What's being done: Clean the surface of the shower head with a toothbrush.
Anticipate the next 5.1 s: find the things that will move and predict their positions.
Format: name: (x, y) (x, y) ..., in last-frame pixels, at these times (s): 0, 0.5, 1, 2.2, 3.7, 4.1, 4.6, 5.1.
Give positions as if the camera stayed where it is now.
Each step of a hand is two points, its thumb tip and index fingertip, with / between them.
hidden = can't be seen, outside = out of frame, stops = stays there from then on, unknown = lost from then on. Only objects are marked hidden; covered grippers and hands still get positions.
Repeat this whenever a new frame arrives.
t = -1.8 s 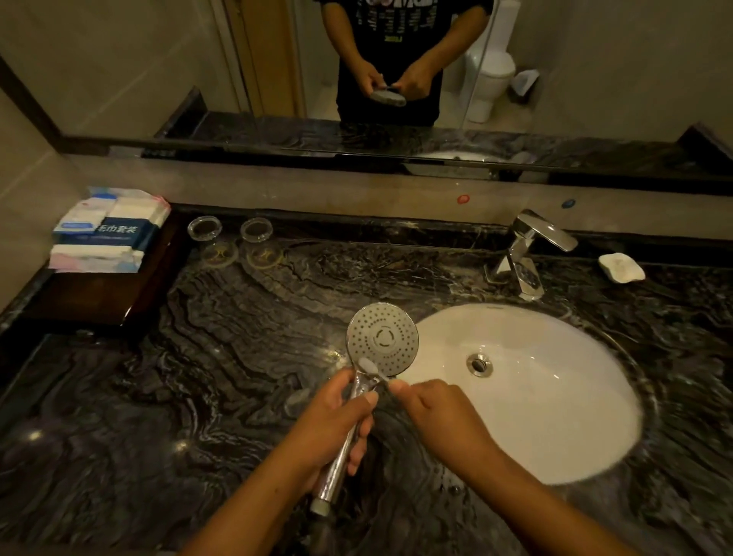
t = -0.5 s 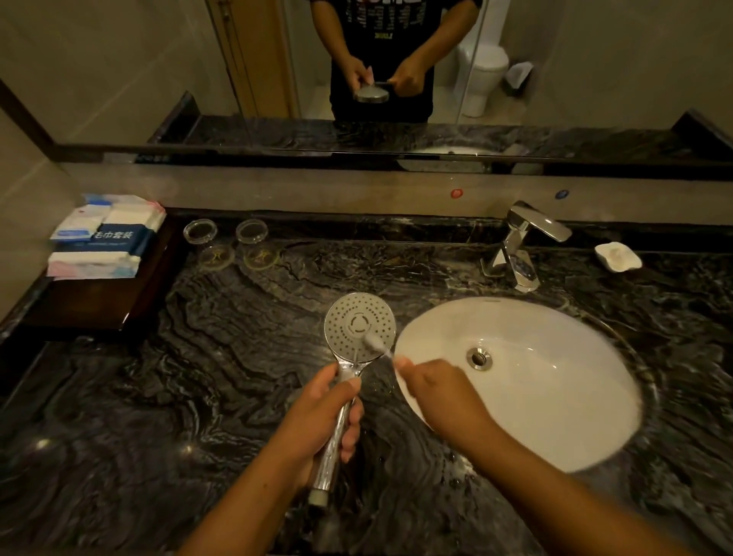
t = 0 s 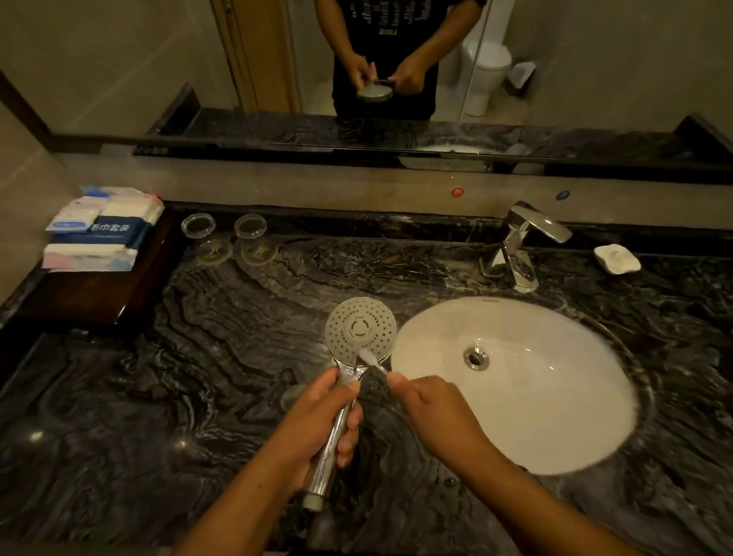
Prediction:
chrome handheld shower head: (350, 371) (350, 370) (350, 366) (334, 375) (306, 391) (272, 402) (257, 410) (262, 406)
toothbrush: (387, 375) (402, 347) (409, 319) (360, 359) (376, 357) (361, 377) (333, 383) (333, 384)
left hand: (361, 383)/(358, 389) (361, 383)/(363, 385) (362, 378)/(365, 372) (347, 384)/(350, 378) (319, 403)/(321, 402) (286, 413)/(284, 414) (269, 421)/(268, 423) (272, 415)/(272, 414)
right hand: (387, 370)/(416, 421) (402, 343)/(422, 392) (409, 310)/(415, 358) (359, 356)/(389, 402) (385, 353)/(366, 387) (372, 394)/(358, 399) (334, 380)/(337, 391) (330, 381)/(339, 389)

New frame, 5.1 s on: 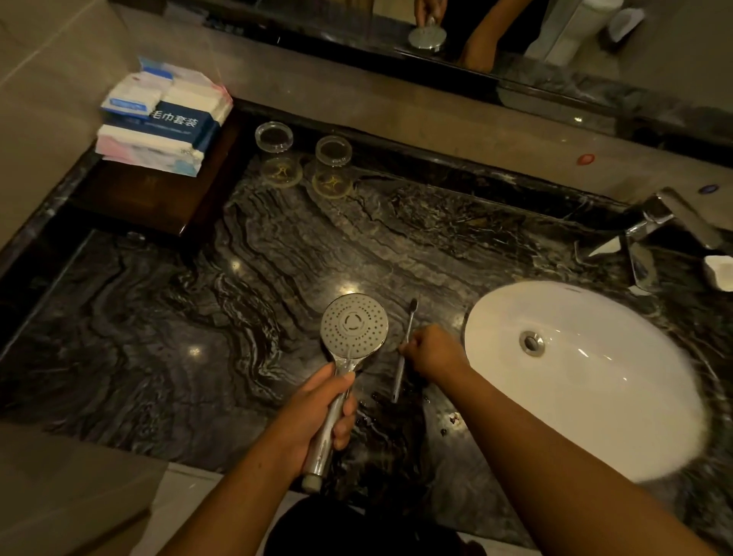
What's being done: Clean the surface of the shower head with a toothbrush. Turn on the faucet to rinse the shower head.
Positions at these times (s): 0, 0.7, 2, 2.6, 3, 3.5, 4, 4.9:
chrome handheld shower head: (346, 365) (438, 351) (644, 393) (601, 354) (595, 350) (602, 348) (600, 342) (596, 342)
chrome faucet lever: (687, 218) (687, 218) (687, 218) (670, 211) (642, 204) (632, 197) stops
left hand: (355, 376)/(359, 376) (436, 365)/(452, 377) (667, 424)/(665, 410) (609, 378)/(607, 366) (604, 368)/(603, 363) (608, 358)/(607, 359) (610, 348)/(607, 350) (606, 353)/(601, 350)
right hand: (399, 344)/(411, 355) (448, 360)/(439, 342) (655, 394)/(639, 386) (668, 219)/(684, 186) (642, 208)/(656, 172) (638, 204)/(639, 182) (645, 206)/(640, 190) (637, 209)/(633, 189)

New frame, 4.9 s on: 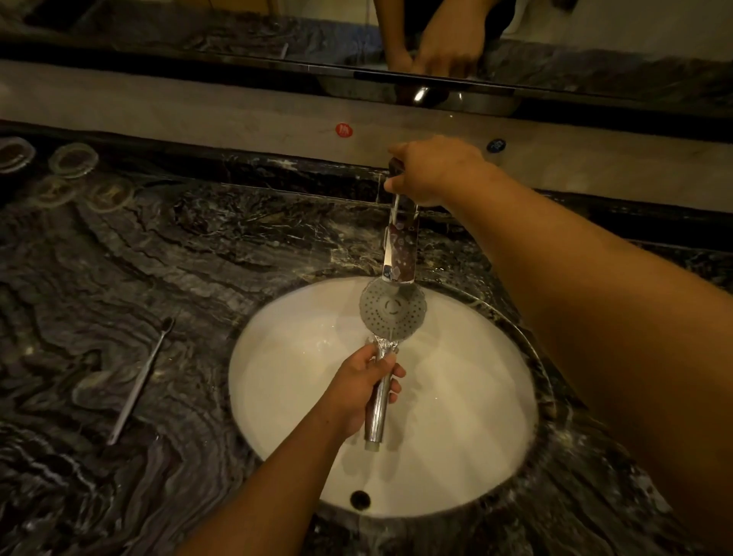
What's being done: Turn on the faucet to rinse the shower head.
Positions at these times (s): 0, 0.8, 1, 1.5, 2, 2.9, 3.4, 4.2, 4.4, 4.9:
chrome handheld shower head: (387, 345) (392, 322) (391, 320) (387, 351) (384, 343) (393, 354) (388, 334) (390, 332) (393, 336) (398, 342)
left hand: (393, 357)/(398, 353) (401, 335)/(404, 324) (402, 332)/(404, 321) (399, 367)/(401, 355) (392, 355)/(396, 350) (406, 361)/(406, 347) (402, 335)/(398, 341) (398, 328)/(401, 329) (402, 333)/(405, 340) (408, 338)/(411, 343)
right hand: (386, 181)/(396, 158) (381, 184)/(397, 155) (382, 181)/(397, 154) (381, 178)/(396, 155) (377, 192)/(396, 161) (383, 182)/(397, 158) (383, 182)/(397, 156) (385, 179)/(395, 153) (383, 180)/(394, 155) (384, 186)/(396, 131)

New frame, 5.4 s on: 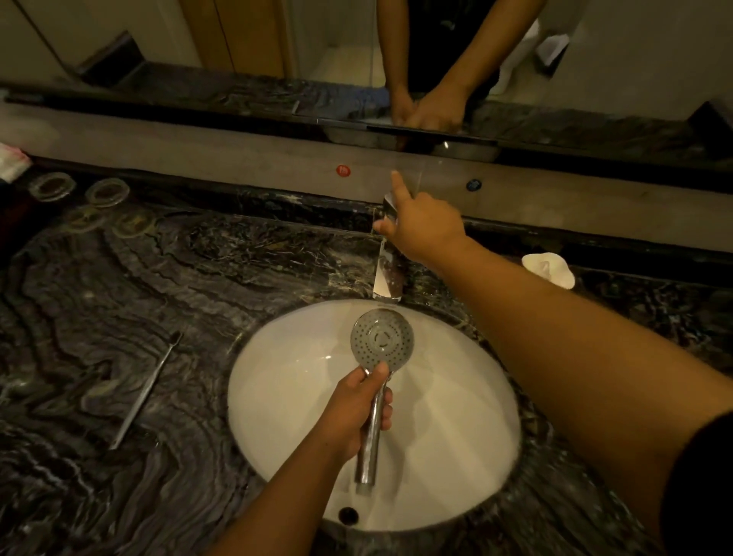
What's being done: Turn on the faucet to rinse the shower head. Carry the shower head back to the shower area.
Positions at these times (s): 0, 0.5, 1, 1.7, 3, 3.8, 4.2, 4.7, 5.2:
chrome handheld shower head: (378, 371) (361, 389) (378, 370) (373, 304) hidden hidden hidden hidden hidden
chrome faucet lever: (392, 207) (435, 236) (435, 236) (435, 236) hidden hidden hidden hidden hidden
left hand: (389, 367)/(392, 377) (370, 378)/(380, 389) (378, 355)/(408, 360) (384, 386)/(393, 361) unknown
right hand: (376, 221)/(399, 168) (411, 311)/(443, 278) (383, 366)/(369, 367) (371, 311)/(370, 275) unknown

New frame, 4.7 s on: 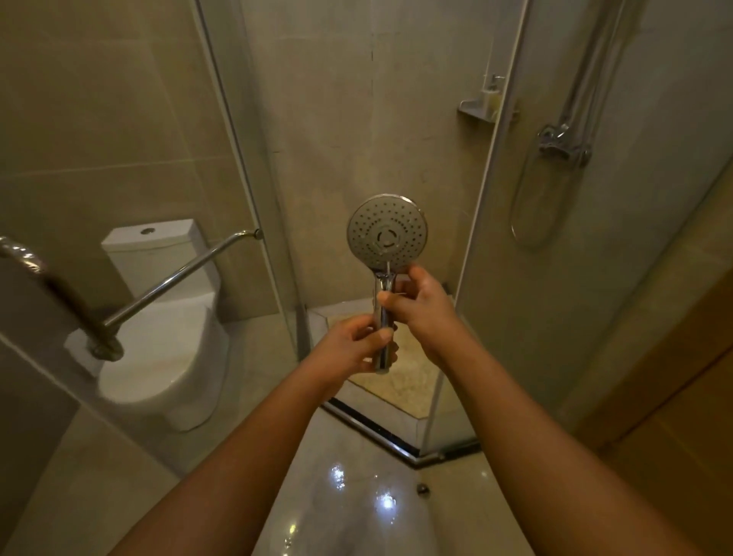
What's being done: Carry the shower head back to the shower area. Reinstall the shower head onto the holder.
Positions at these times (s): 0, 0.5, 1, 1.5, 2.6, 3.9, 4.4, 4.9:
chrome handheld shower head: (385, 281) (361, 223) (357, 185) (389, 164) (537, 90) outside outside outside
flexible metal shower hose: (566, 209) (566, 209) (566, 209) (566, 209) (566, 209) (566, 209) (640, 127) (637, 135)
left hand: (387, 330)/(394, 325) (364, 257)/(368, 262) (354, 213)/(359, 219) (386, 188)/(390, 188) (515, 122)/(522, 121) (589, 26)/(599, 19) outside outside
right hand: (380, 293)/(383, 265) (357, 231)/(357, 212) (353, 193)/(353, 181) (385, 171)/(386, 163) (522, 103)/(527, 97) outside outside outside

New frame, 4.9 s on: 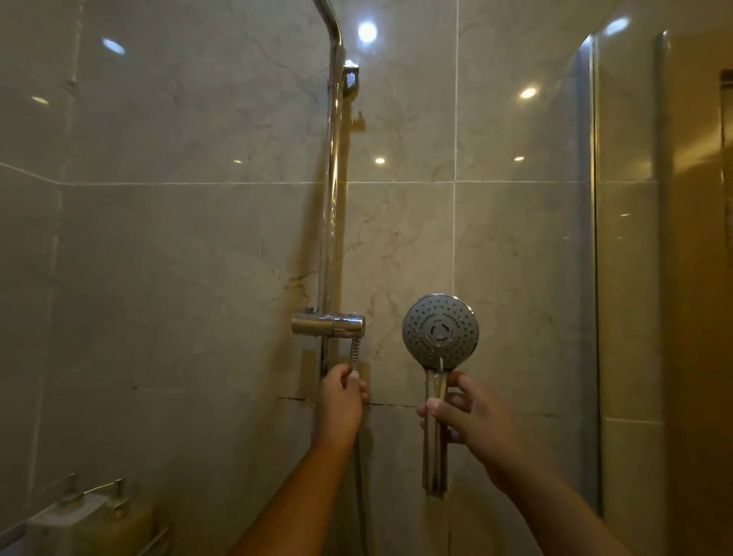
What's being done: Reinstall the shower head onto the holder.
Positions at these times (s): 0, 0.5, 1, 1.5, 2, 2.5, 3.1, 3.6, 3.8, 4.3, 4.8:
chrome handheld shower head: (436, 377) (450, 375) (482, 373) (464, 359) (419, 432) (405, 485) (396, 508) (376, 520) (363, 514) (355, 519) (374, 514)
flexible metal shower hose: (359, 481) (379, 459) (406, 503) outside outside outside outside outside outside outside outside
left hand: (354, 371)/(363, 368) (382, 341)/(388, 341) (418, 360)/(422, 354) (435, 492)/(446, 487) outside outside outside outside outside outside outside
right hand: (428, 400)/(434, 377) (444, 397)/(446, 378) (473, 392)/(471, 374) (454, 376)/(450, 364) (409, 427)/(390, 440) (390, 480)/(378, 491) (373, 507)/(369, 522) (396, 515)/(336, 548) (379, 513)/(332, 548) (334, 532)/(331, 526) (378, 530)/(339, 546)

